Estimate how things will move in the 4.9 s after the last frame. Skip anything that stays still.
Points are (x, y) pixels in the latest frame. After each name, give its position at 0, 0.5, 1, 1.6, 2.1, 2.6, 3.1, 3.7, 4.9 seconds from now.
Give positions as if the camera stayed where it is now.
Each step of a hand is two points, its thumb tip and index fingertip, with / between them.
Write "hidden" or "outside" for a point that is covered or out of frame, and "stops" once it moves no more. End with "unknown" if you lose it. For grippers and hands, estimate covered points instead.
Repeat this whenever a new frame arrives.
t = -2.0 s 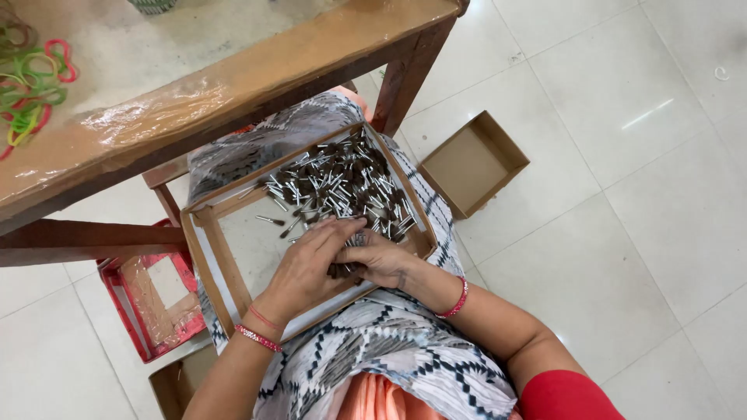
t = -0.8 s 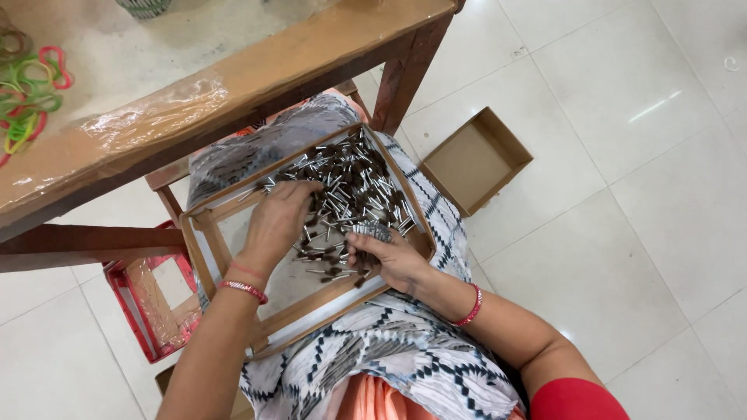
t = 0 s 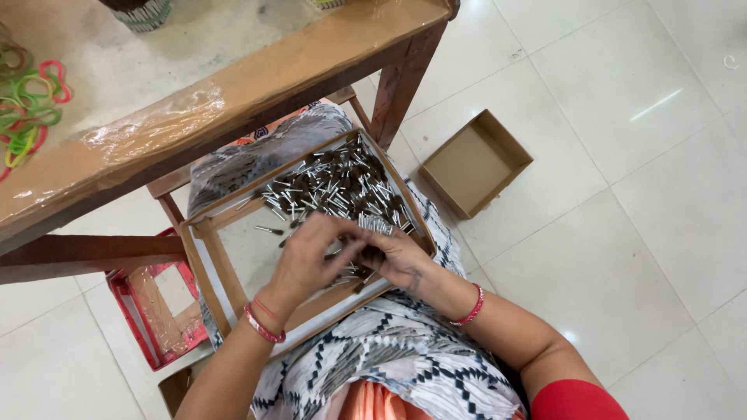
bundle of small brown-bristled brushes with metal stems: (372, 236) (374, 233) (365, 232) (361, 224) (354, 227) (351, 230) (345, 245) (359, 261) (370, 245)
left hand: (359, 244)/(356, 231) (334, 198)/(329, 186) (333, 264)/(339, 243) (327, 251)/(322, 240) (333, 248)/(316, 238) (325, 250)/(320, 238) (320, 252)/(313, 237) (360, 289)/(365, 242) (363, 178)/(376, 168)
right hand: (366, 232)/(359, 229) (364, 226)/(357, 226) (353, 226)/(344, 222) (354, 217)/(343, 216) (347, 219)/(336, 223) (346, 223)/(334, 226) (334, 254)/(325, 250) (342, 269)/(331, 252) (355, 246)/(352, 245)

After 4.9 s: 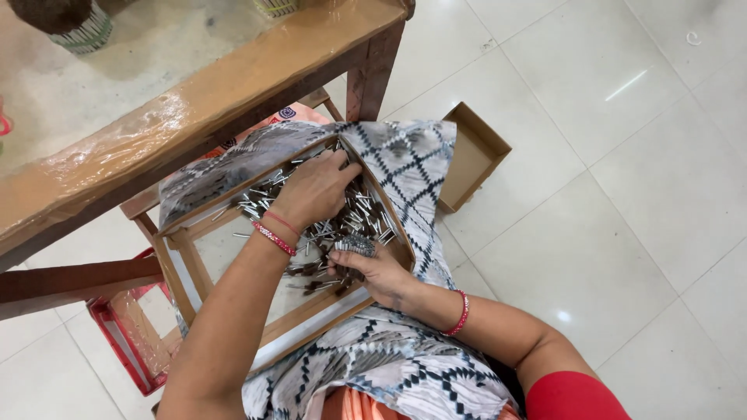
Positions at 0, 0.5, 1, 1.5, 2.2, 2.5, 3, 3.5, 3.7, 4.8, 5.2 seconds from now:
bundle of small brown-bristled brushes with metal stems: (353, 253) (357, 247) (345, 246) (339, 234) (322, 253) (328, 237) (329, 236) (319, 263) (320, 257) (314, 255) (329, 226)
left hand: (340, 186)/(353, 174) (326, 230)/(330, 212) (323, 273)/(302, 219) (328, 271)/(305, 248) (291, 253)/(299, 238) (309, 265)/(297, 250) (285, 267)/(278, 261) (298, 267)/(306, 246) (267, 255)/(261, 243) (289, 244)/(288, 236) (316, 263)/(300, 251)
right hand: (337, 256)/(335, 255) (355, 231)/(340, 236) (329, 247)/(324, 240) (330, 217)/(321, 218) (308, 259)/(300, 249) (319, 231)/(311, 230) (320, 231)/(311, 230) (304, 271)/(298, 260) (302, 268)/(296, 260) (304, 258)/(293, 250) (322, 219)/(311, 221)

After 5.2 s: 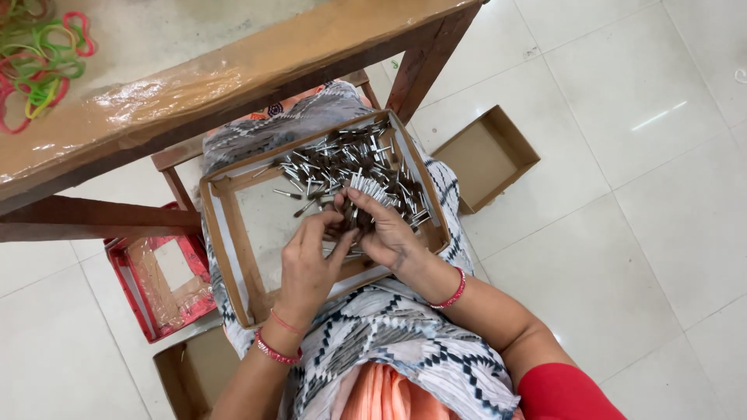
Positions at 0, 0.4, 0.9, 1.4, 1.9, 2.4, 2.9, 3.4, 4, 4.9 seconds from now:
bundle of small brown-bristled brushes with metal stems: (365, 201) (371, 197) (363, 212) (353, 229) (356, 247) (356, 254) (374, 231) (374, 222) (370, 254) (371, 228)
left hand: (351, 233)/(337, 219) (312, 237)/(307, 231) (345, 244)/(335, 232) (338, 240)/(323, 205) (363, 273)/(369, 223) (353, 227)/(355, 198) (355, 166)/(357, 165) (366, 252)/(371, 232) (376, 274)/(388, 228) (346, 235)/(350, 222)
right hand: (357, 193)/(346, 195) (364, 190)/(355, 189) (354, 206)/(343, 203) (347, 236)/(337, 228) (337, 255)/(329, 227) (347, 266)/(338, 257) (361, 234)/(355, 232) (365, 220)/(353, 220) (357, 256)/(347, 234) (367, 219)/(355, 223)

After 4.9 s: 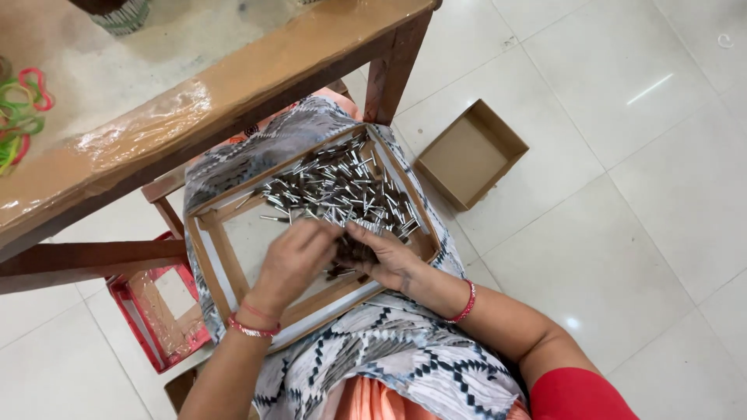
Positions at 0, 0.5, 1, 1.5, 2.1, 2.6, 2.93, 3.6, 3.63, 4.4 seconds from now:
bundle of small brown-bristled brushes with metal stems: (358, 237) (358, 244) (368, 222) (355, 249) (356, 248) (360, 224) (363, 220) (363, 230) (364, 231) (353, 226)
left hand: (333, 247)/(336, 233) (359, 274)/(356, 224) (324, 248)/(321, 237) (366, 277)/(355, 209) (300, 180)/(282, 171) (328, 223)/(321, 218) (320, 245)/(315, 231) (317, 186)/(310, 178) (319, 180)/(312, 171) (325, 236)/(325, 223)
right hand: (354, 227)/(343, 232) (348, 246)/(341, 230) (354, 227)/(352, 213) (343, 259)/(332, 242) (339, 261)/(339, 255) (348, 222)/(346, 208) (351, 219)/(345, 214) (354, 228)/(348, 224) (353, 229)/(348, 225) (343, 216)/(334, 221)

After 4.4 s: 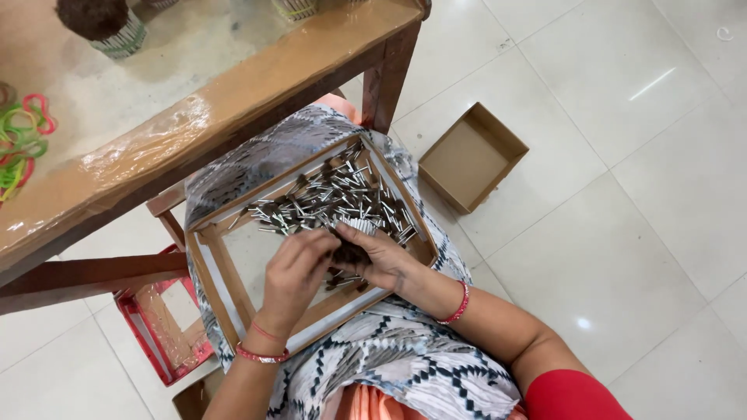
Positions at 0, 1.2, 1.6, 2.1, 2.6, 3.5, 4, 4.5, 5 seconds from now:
bundle of small brown-bristled brushes with metal stems: (355, 238) (348, 255) (356, 277) (353, 267) (370, 236) (372, 234) (359, 230) (359, 229) (364, 222)
left hand: (327, 249)/(326, 237) (350, 283)/(346, 232) (365, 302)/(368, 259) (301, 191)/(298, 185) (308, 198)/(304, 186) (327, 208)/(324, 190) (336, 267)/(340, 251) (333, 240)/(326, 221) (362, 264)/(339, 241)
right hand: (345, 228)/(336, 234) (339, 263)/(330, 249) (343, 288)/(329, 260) (343, 277)/(340, 267) (361, 233)/(357, 231) (363, 233)/(359, 229) (351, 232)/(345, 229) (351, 231)/(347, 220) (352, 222)/(345, 220)

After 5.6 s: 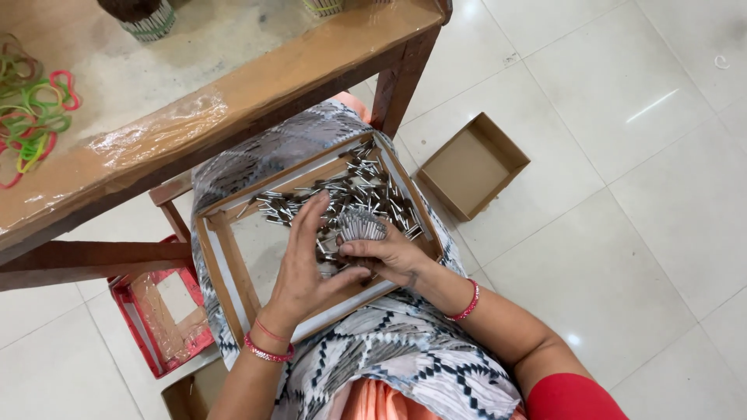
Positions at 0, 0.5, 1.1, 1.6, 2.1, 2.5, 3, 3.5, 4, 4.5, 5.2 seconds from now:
bundle of small brown-bristled brushes with metal stems: (361, 236) (362, 251) (354, 261) (363, 249) (355, 248) (362, 249) (350, 237) (356, 242) (358, 240) (364, 236) (366, 226)
left hand: (357, 254)/(327, 198) (366, 278)/(372, 222) (280, 187)/(289, 178) (302, 214)/(300, 199) (357, 276)/(347, 227) (287, 207)/(293, 195) (329, 249)/(322, 243) (273, 223)/(278, 210) (306, 225)/(303, 213) (307, 214)/(307, 198) (318, 258)/(315, 252)
right hand: (350, 247)/(343, 226) (347, 264)/(339, 244) (343, 277)/(338, 270) (354, 251)/(349, 249) (345, 258)/(335, 238) (351, 261)/(345, 251) (335, 242)/(332, 228) (343, 245)/(345, 230) (349, 245)/(344, 238) (353, 241)/(350, 235) (355, 231)/(347, 225)

